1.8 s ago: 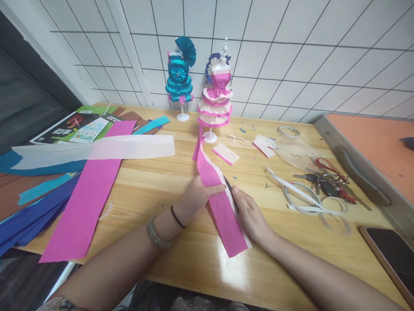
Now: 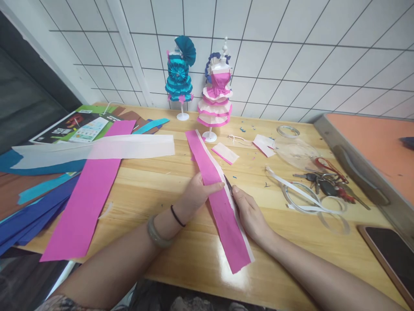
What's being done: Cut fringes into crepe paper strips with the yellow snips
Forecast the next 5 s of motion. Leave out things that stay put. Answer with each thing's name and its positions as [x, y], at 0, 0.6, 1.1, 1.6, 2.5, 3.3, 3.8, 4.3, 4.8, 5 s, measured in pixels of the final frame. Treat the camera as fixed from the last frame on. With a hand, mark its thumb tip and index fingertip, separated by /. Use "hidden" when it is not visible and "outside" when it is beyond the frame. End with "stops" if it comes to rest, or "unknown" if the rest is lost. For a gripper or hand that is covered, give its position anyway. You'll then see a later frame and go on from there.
pink and white layered crepe paper strip: [219, 200] [220, 200] [220, 201] [220, 201] [219, 204] [224, 212] [224, 211] [224, 211] [224, 214] [225, 216]

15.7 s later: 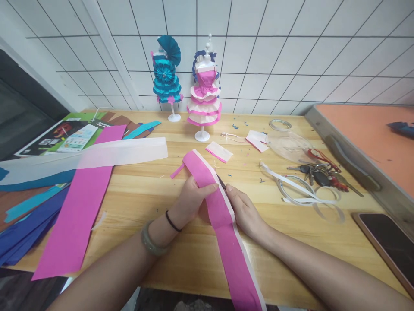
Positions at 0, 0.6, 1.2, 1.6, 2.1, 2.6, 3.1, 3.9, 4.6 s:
left hand: [218, 185]/[216, 179] [218, 186]/[217, 179] [213, 178]/[213, 178] [218, 184]/[215, 179] [220, 186]/[219, 178] [220, 186]/[218, 179] [215, 181]/[213, 179] [219, 184]/[216, 178] [215, 179]/[214, 178]

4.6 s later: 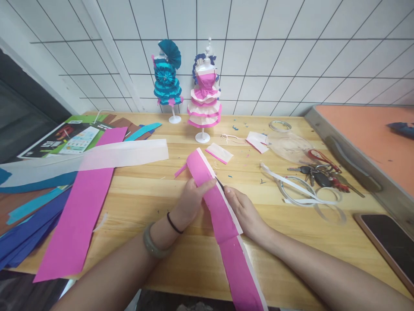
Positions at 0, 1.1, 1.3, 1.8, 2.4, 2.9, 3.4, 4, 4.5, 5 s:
left hand: [216, 180]/[215, 179] [214, 180]/[211, 172] [216, 182]/[213, 172] [218, 184]/[214, 174] [217, 184]/[214, 174] [217, 181]/[213, 172] [220, 185]/[216, 175] [219, 185]/[217, 175] [216, 181]/[211, 178] [219, 183]/[213, 180]

